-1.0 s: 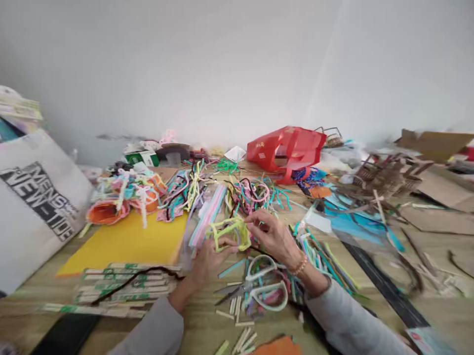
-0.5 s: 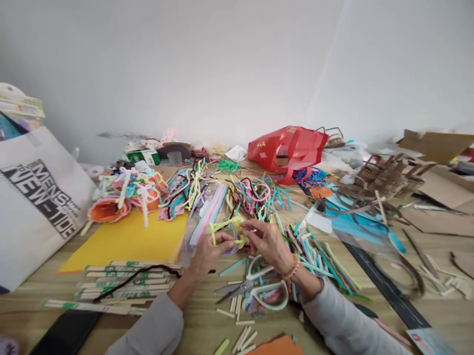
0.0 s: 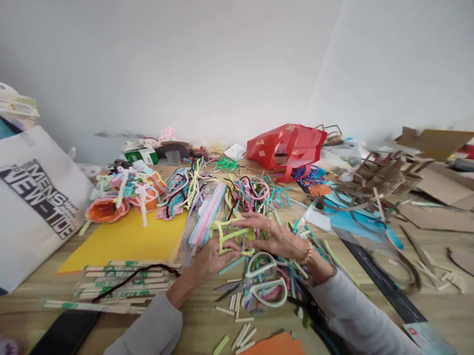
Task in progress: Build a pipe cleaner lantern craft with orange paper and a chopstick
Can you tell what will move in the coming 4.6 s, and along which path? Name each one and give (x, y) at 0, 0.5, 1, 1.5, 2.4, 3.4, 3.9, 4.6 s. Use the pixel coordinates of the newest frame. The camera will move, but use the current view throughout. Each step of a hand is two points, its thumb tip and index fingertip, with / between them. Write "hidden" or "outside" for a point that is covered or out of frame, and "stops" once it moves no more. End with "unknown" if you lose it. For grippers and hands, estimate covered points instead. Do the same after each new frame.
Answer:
yellow and purple pipe cleaner lantern frame: (233, 238) (237, 242) (235, 243) (220, 224) (222, 227) (226, 232) stops
left hand: (239, 253)/(242, 256) (241, 259)/(242, 260) (241, 259)/(244, 263) (223, 228)/(223, 229) (218, 223)/(216, 216) (235, 240)/(233, 239) stops
right hand: (247, 245)/(235, 226) (245, 247)/(239, 236) (245, 238)/(239, 230) (247, 225)/(245, 223) (241, 237)/(239, 240) (237, 238)/(234, 232) (237, 237)/(238, 239) (240, 238)/(240, 241)

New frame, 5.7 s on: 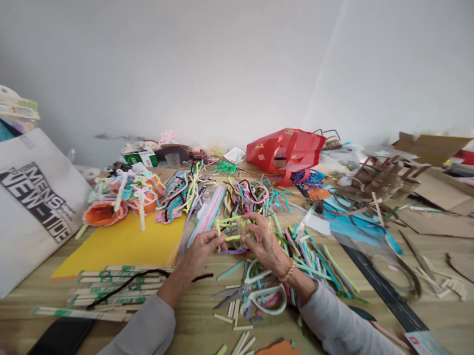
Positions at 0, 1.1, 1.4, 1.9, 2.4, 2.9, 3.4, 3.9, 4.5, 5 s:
yellow and purple pipe cleaner lantern frame: (233, 235) (231, 239) (229, 239) (231, 238) (233, 240) (232, 236) (239, 239) (233, 235) (222, 223) (223, 220)
left hand: (227, 239)/(225, 248) (236, 253)/(239, 252) (237, 251)/(236, 252) (239, 252)/(238, 256) (238, 258)/(239, 260) (233, 262)/(241, 265) (239, 258)/(243, 257) (235, 254)/(244, 253) (224, 234)/(221, 232) (213, 226)/(208, 224)
right hand: (243, 237)/(242, 240) (239, 247)/(238, 252) (238, 248)/(236, 253) (241, 249)/(240, 250) (244, 237)/(241, 236) (246, 239)/(238, 232) (246, 246)/(235, 235) (240, 243)/(233, 238) (249, 229)/(241, 225) (240, 239)/(237, 234)

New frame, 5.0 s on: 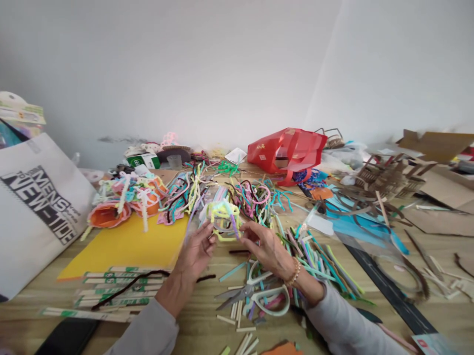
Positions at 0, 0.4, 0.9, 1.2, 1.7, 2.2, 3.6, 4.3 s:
yellow and purple pipe cleaner lantern frame: (224, 221) (233, 229) (236, 235) (235, 237) (233, 237) (233, 239) (229, 229) (234, 231)
left hand: (215, 227)/(210, 224) (224, 234)/(220, 230) (225, 238)/(222, 236) (225, 238)/(223, 235) (224, 239)/(221, 236) (226, 240)/(221, 238) (237, 249)/(238, 251) (228, 241)/(223, 239)
right hand: (242, 239)/(239, 234) (240, 246)/(239, 245) (240, 247)/(247, 249) (242, 241)/(246, 245) (243, 239)/(243, 244) (242, 239)/(245, 245) (235, 244)/(238, 255) (244, 232)/(245, 243)

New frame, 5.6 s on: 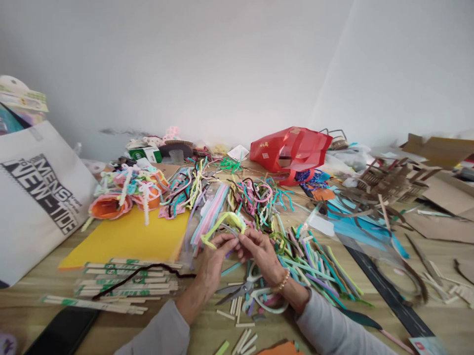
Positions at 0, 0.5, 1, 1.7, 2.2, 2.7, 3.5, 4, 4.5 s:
yellow and purple pipe cleaner lantern frame: (224, 230) (217, 230) (222, 234) (211, 218) (225, 229) (228, 234) (226, 235) stops
short yellow pipe cleaner piece: hidden hidden hidden hidden (275, 230) (270, 233) (245, 232) (240, 237) (241, 237)
right hand: (239, 236)/(239, 246) (243, 236)/(241, 236) (238, 235)/(243, 248) (269, 217)/(266, 221) (287, 240)/(283, 243) (282, 237)/(280, 242) (258, 234)/(256, 237) (252, 239)/(251, 243) (253, 240)/(250, 243)

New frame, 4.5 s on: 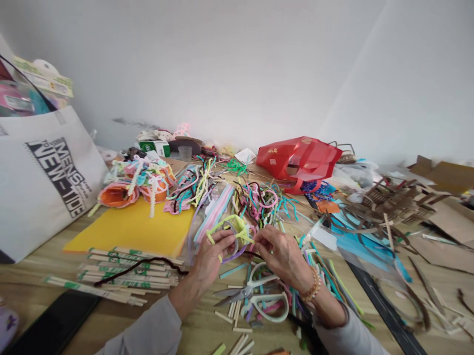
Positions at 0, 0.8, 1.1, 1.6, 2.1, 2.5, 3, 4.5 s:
left hand: (238, 240)/(234, 235) (239, 241)/(236, 239) (239, 246)/(240, 245) (241, 247)/(239, 245) (239, 248)/(242, 250) (237, 246)/(240, 248) stops
right hand: (258, 244)/(255, 247) (250, 243)/(249, 248) (240, 244)/(242, 251) (240, 245)/(242, 256) (240, 243)/(242, 256) (239, 247)/(243, 255) (244, 248)/(245, 256) (245, 238)/(240, 254)

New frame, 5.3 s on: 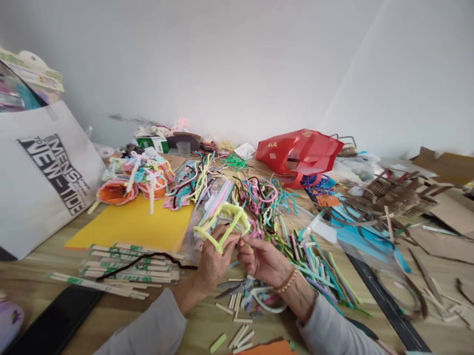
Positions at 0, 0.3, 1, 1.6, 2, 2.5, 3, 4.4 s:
yellow and purple pipe cleaner lantern frame: (222, 227) (224, 226) (224, 228) (224, 229) (228, 234) (232, 244) stops
white-handled scissors: (249, 284) (249, 284) (249, 285) (262, 278) (269, 258) (255, 247) stops
left hand: (235, 239)/(242, 244) (239, 238)/(243, 244) (229, 224)/(226, 221) (224, 221)/(225, 217) (224, 221)/(232, 225) (235, 224)/(243, 231) (238, 228)/(244, 229) (248, 248)/(248, 240)
right hand: (243, 238)/(242, 246) (242, 240)/(243, 249) (264, 287)/(246, 274) (276, 290)/(258, 279) (276, 267)/(265, 251) (260, 258)/(254, 238) (258, 258)/(252, 240) (257, 261)/(251, 254)

